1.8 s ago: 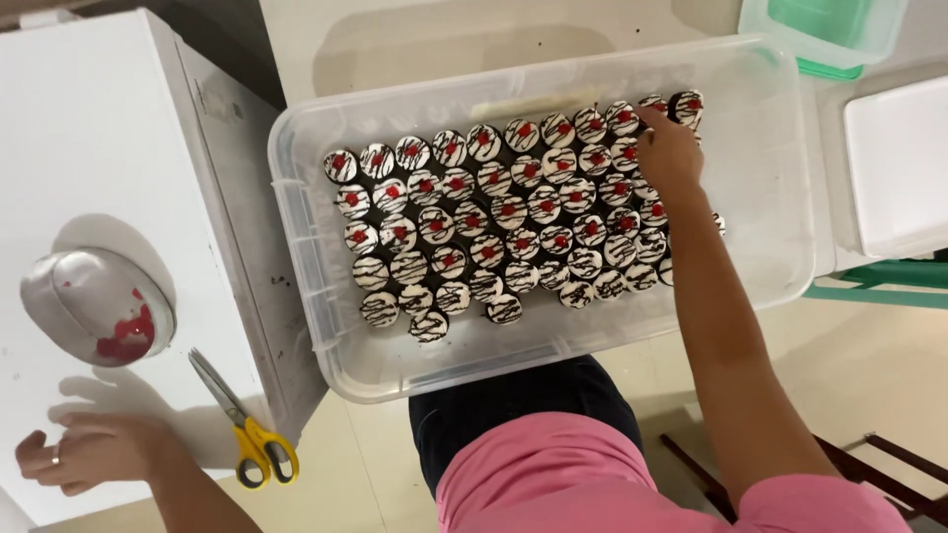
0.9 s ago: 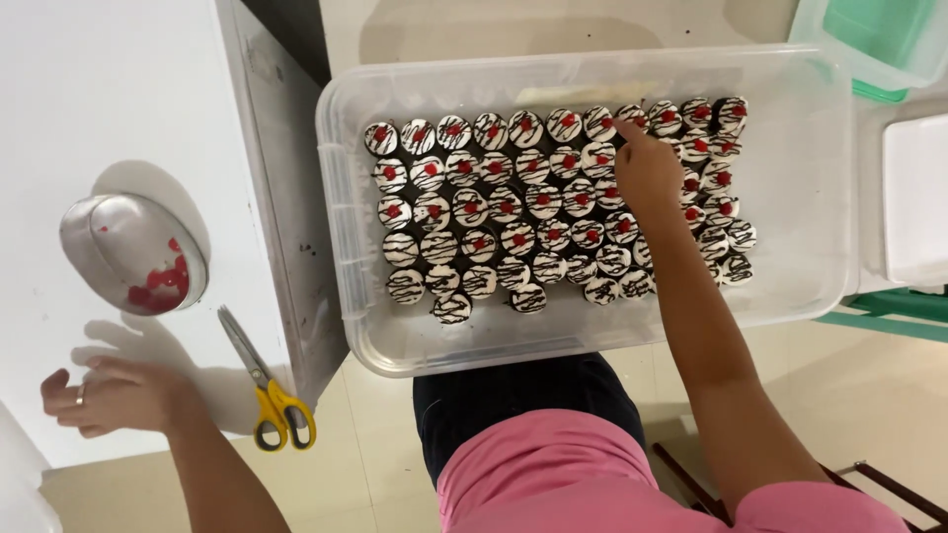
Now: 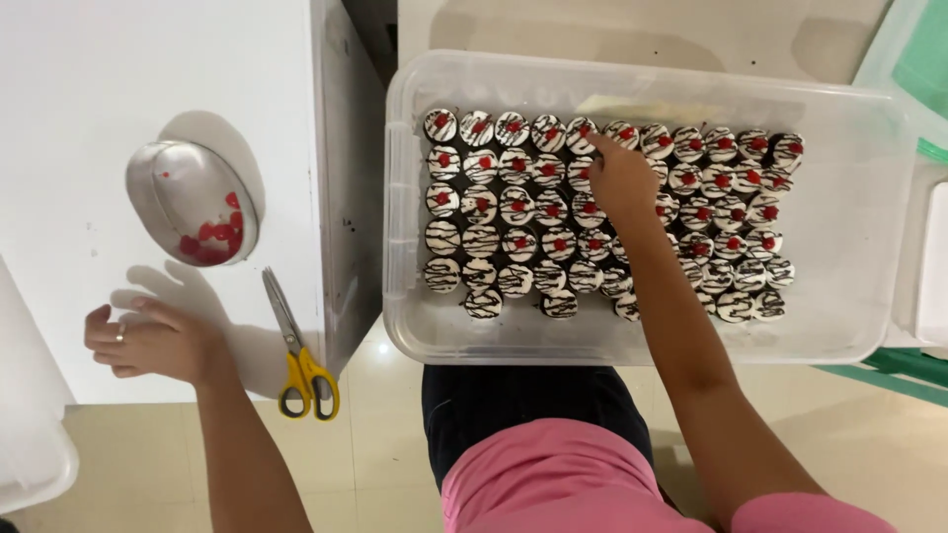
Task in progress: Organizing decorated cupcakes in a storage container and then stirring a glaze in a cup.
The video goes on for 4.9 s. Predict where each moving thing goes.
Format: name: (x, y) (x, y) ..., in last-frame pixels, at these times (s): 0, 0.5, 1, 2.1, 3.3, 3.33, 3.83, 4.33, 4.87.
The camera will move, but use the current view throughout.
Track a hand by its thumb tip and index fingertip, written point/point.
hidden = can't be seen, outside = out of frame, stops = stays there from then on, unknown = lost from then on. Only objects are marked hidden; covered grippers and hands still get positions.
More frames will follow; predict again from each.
red cherry piece: hidden hidden hidden hidden (144, 243) (138, 243) outside hidden hidden
left hand: (134, 297)/(111, 308) (131, 295)/(111, 305) (128, 294)/(104, 305) (139, 300)/(101, 310) (146, 318)/(124, 305) (147, 318)/(125, 304) (147, 287)/(137, 270) (211, 359)/(172, 326) outside
right hand: (600, 162)/(589, 136) (568, 160)/(558, 134) (516, 165)/(502, 136) (375, 299)/(365, 282) (157, 254)/(159, 244) (147, 257)/(150, 246) outside outside outside

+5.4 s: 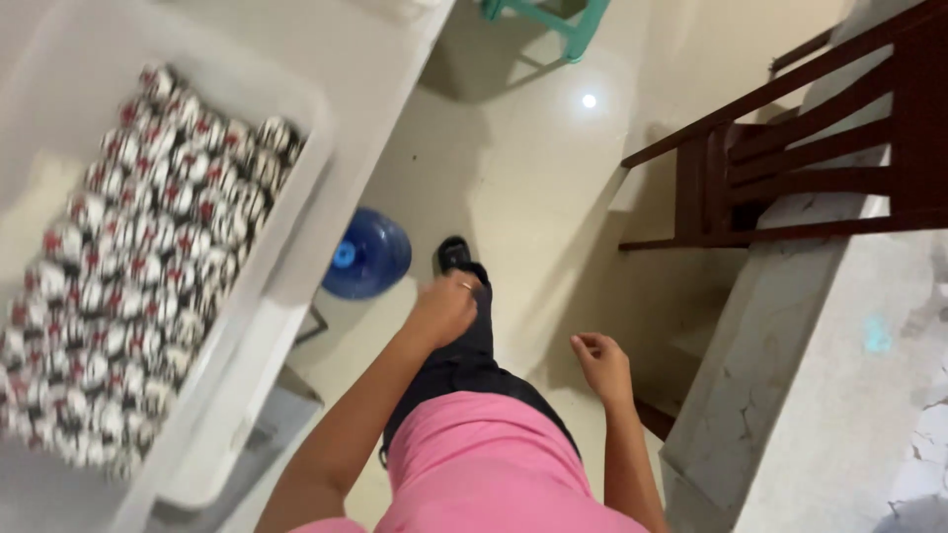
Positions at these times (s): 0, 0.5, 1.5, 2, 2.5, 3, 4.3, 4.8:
left hand: (473, 300)/(475, 280) (646, 184)/(660, 164) (610, 327)/(591, 342) (468, 407)/(447, 438) (434, 454)/(416, 489) outside outside/(222, 518) (227, 513)/(151, 507)

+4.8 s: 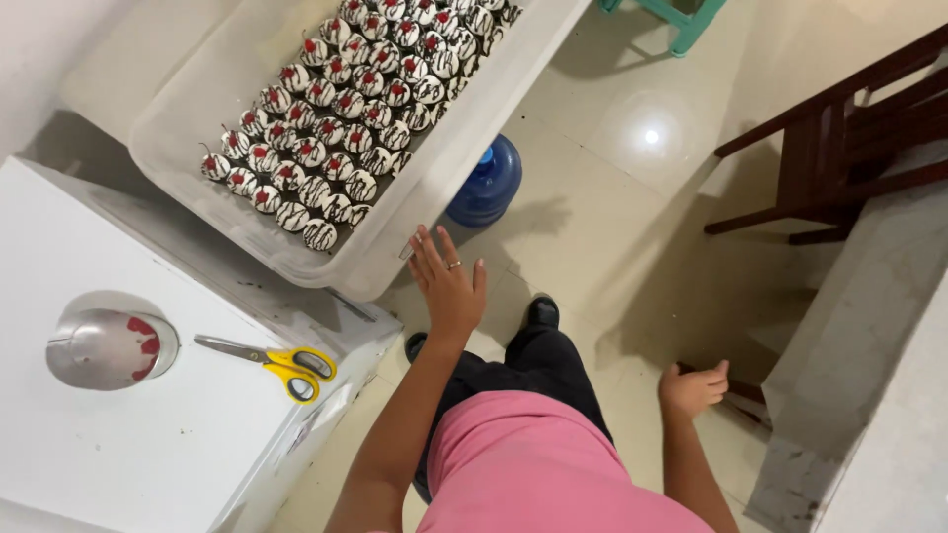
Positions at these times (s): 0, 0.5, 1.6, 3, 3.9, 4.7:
left hand: (481, 261)/(439, 228) (481, 286)/(442, 255) (645, 230)/(648, 203) (946, 46)/outside outside outside
right hand: (676, 367)/(728, 364) (648, 364)/(706, 359) (718, 305)/(766, 293) (925, 216)/(935, 226) outside outside

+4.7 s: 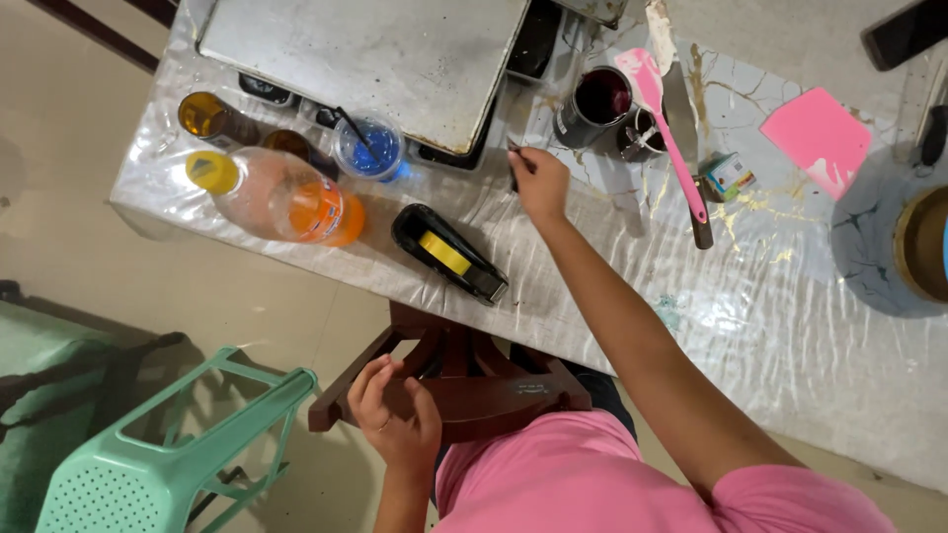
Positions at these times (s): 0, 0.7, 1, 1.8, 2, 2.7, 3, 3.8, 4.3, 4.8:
metal spoon: hidden hidden hidden (630, 101) (623, 103) (620, 75) (627, 86) (628, 94) (628, 98) (644, 105)
left hand: (412, 377)/(388, 364) (416, 367)/(397, 349) (419, 369)/(397, 353) (411, 370)/(375, 357) (406, 366)/(369, 353) (413, 365)/(385, 344) (413, 364)/(389, 343) (412, 362)/(384, 342) (408, 359)/(380, 339) (406, 355)/(382, 333)
right hand: (511, 155)/(520, 154) (517, 185)/(540, 145) (525, 219)/(546, 181) (626, 111)/(642, 112) (617, 114)/(643, 111) (608, 67)/(622, 81) (636, 76)/(641, 86) (613, 91)/(622, 101) (649, 90)/(648, 100) (690, 107)/(676, 120)

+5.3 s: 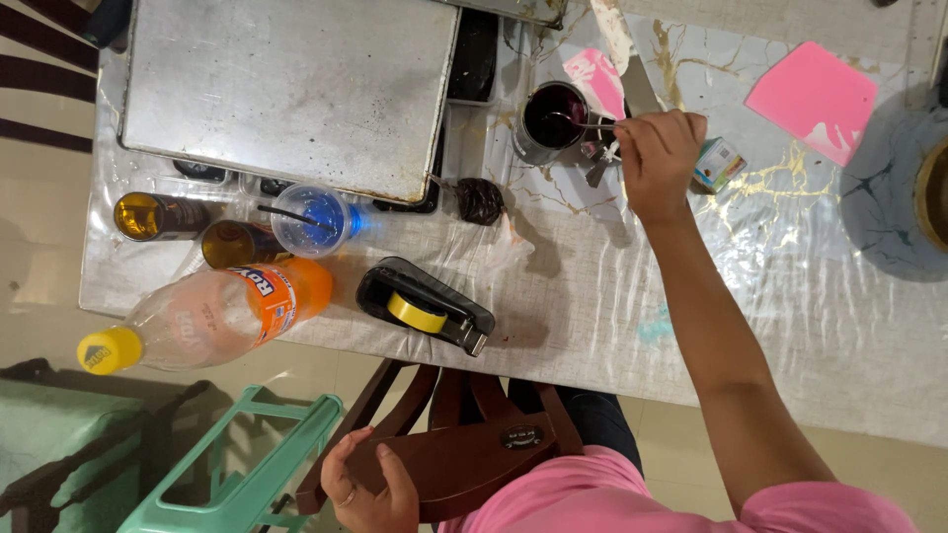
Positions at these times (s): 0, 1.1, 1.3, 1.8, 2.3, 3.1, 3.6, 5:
metal spoon: (595, 126) (580, 97) (582, 100) (588, 108) (594, 115) (611, 115) (614, 121) (617, 112)
right hand: (617, 128)/(622, 128) (590, 82)/(599, 89) (564, 98)/(581, 103) (559, 120)/(575, 126) (618, 105)/(616, 111) (643, 119)/(642, 120) (658, 129)/(650, 132) (671, 127)/(658, 140)

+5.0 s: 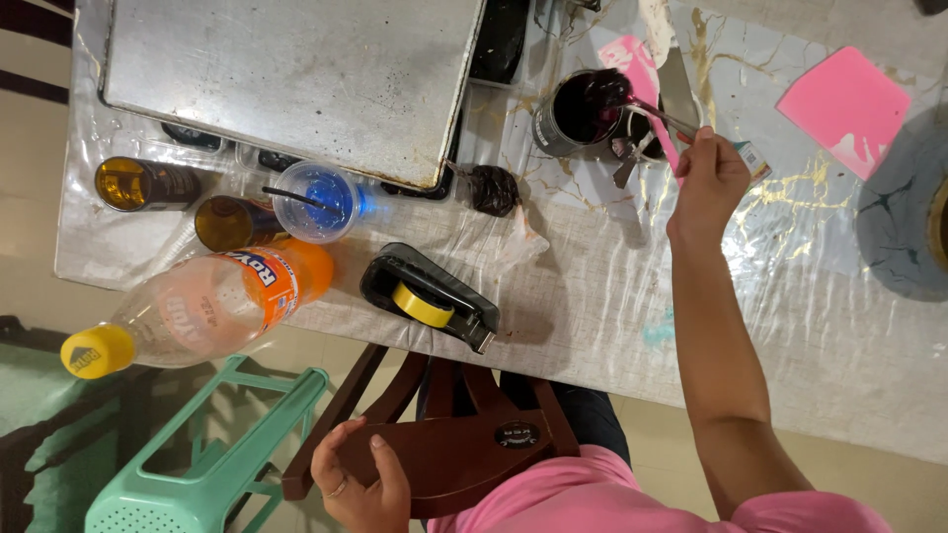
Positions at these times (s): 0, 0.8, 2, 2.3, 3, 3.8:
piping bag of dark chocolate: (492, 190) (492, 190) (478, 199) (471, 200) (474, 212) (474, 212)
black tape dispenser with yellow tape: (428, 299) (428, 299) (428, 299) (428, 299) (417, 306) (443, 318)
left hand: (374, 439)/(339, 427) (372, 438)/(334, 430) (362, 473)/(326, 469) (361, 472)/(325, 468) (340, 482)/(297, 478) (338, 478)/(285, 482)
right hand: (705, 131)/(689, 143) (583, 95)/(605, 105) (469, 186)/(477, 182) (471, 184)/(480, 179) (444, 377)/(455, 304) (530, 340)/(537, 305)

